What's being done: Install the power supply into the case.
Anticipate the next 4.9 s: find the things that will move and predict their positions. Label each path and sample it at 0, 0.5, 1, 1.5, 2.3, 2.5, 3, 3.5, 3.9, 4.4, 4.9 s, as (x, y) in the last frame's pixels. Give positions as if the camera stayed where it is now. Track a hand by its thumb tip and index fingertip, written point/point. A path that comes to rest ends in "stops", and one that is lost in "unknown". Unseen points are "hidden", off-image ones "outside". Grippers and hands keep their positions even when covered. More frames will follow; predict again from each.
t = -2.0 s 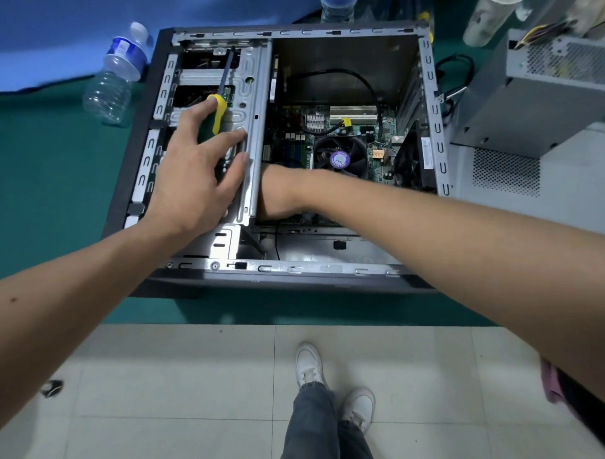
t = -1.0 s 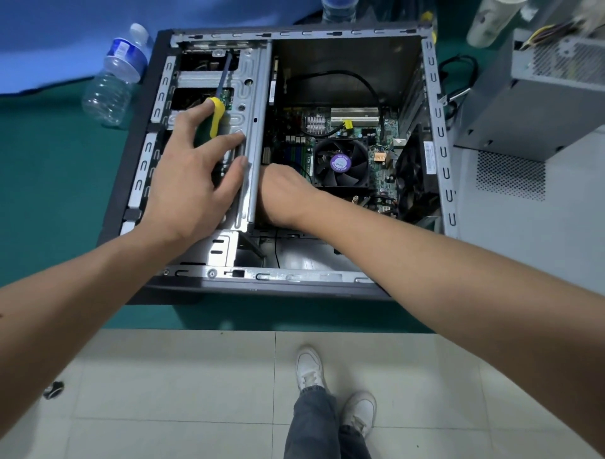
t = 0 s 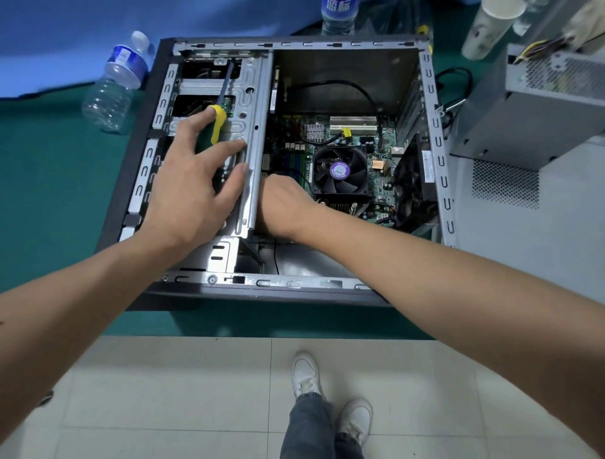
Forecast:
right hand: (256, 203)/(251, 204) (248, 219)/(243, 218) (257, 213)/(252, 212) (258, 212)/(253, 217) (259, 205)/(255, 206) (254, 206)/(250, 209) (263, 209)/(260, 213) (262, 209)/(259, 211) (262, 203)/(256, 202) (272, 203)/(266, 205) (389, 176)/(388, 168)

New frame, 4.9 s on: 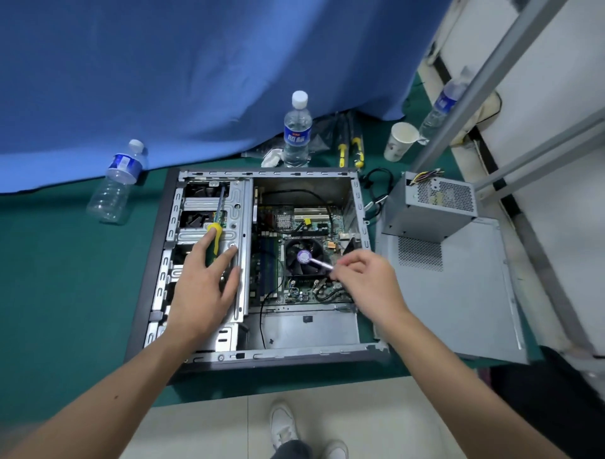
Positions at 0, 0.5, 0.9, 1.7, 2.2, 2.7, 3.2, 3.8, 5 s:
small silver metal strip: (321, 264) (394, 290) hidden hidden hidden hidden hidden hidden hidden
thick black cable with orange tag: (314, 194) (314, 194) (314, 194) (314, 194) (314, 194) (320, 197) (327, 200) hidden (323, 177)
black cable with yellow tag: (302, 227) (302, 227) (302, 227) (302, 227) (302, 227) (302, 227) (299, 224) (296, 221) (293, 210)
left hand: (236, 268)/(232, 250) (238, 268)/(234, 251) (238, 269)/(236, 250) (222, 264)/(228, 246) (273, 246)/(273, 221) (325, 244)/(327, 236) (323, 209)/(336, 201) (291, 227)/(291, 226) (263, 196)/(256, 169)
right hand: (337, 272)/(336, 268) (393, 301)/(394, 288) (378, 291)/(364, 289) (351, 202)/(363, 177) (353, 206)/(362, 180) stops

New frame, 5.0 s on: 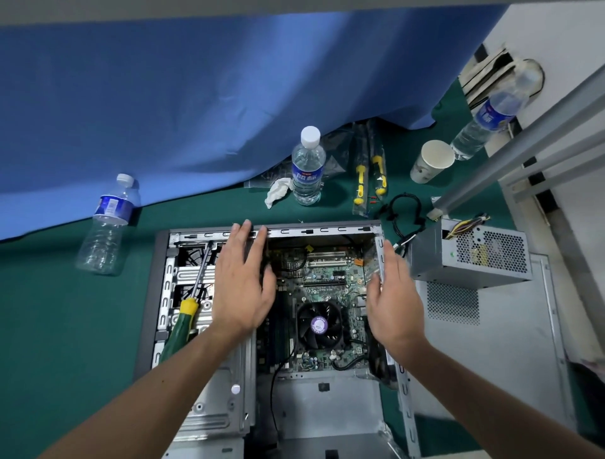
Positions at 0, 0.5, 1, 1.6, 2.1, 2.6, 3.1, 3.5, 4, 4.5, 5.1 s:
right hand: (374, 272)/(387, 240) (358, 276)/(332, 269) (353, 274)/(356, 277) (349, 276)/(354, 273) (354, 280)/(347, 270) (350, 285)/(342, 271) (349, 286)/(342, 274) (348, 282)/(345, 276) stops

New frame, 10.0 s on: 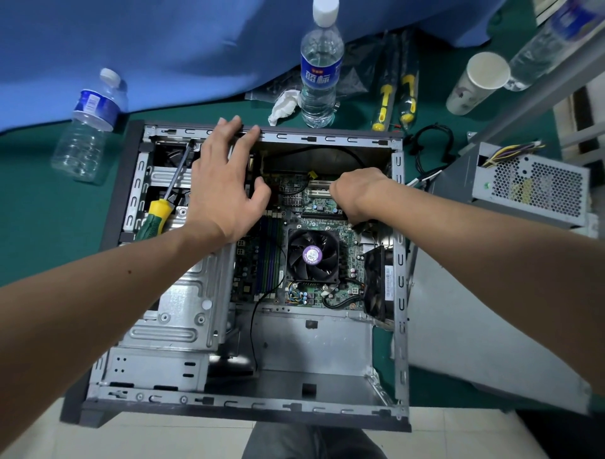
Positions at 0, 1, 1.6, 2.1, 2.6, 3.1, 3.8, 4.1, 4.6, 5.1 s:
right hand: (354, 206)/(344, 201) (355, 207)/(345, 202) (347, 213)/(337, 210) (347, 214)/(338, 213) (352, 214)/(345, 210) (354, 211)/(354, 212) (349, 229)/(348, 214) (357, 207)/(353, 204) stops

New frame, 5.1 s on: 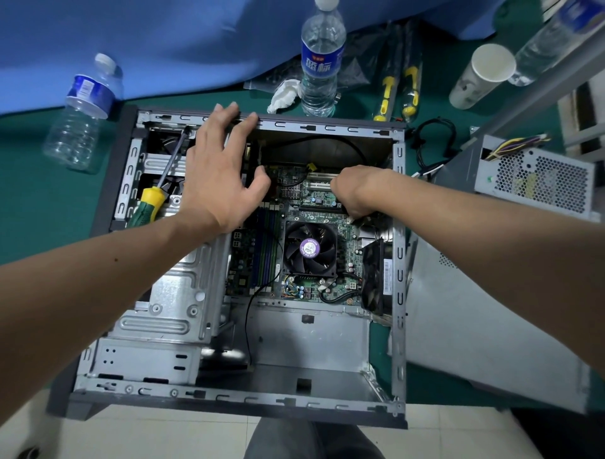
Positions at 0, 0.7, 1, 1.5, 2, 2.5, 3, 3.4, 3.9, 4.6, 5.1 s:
thick black cable with orange tag: (344, 140) (344, 140) (344, 140) (344, 140) (344, 140) (344, 140) (349, 157) (352, 167) (349, 164) (353, 165) (355, 166)
right hand: (354, 203)/(348, 198) (349, 209)/(344, 205) (346, 213)/(340, 209) (349, 204)/(340, 208) (353, 198)/(346, 206) (350, 205)/(351, 212) (331, 202)/(347, 178) (346, 185)/(361, 183) (346, 178)/(344, 176) (349, 179)/(352, 175) (350, 174)/(356, 174)

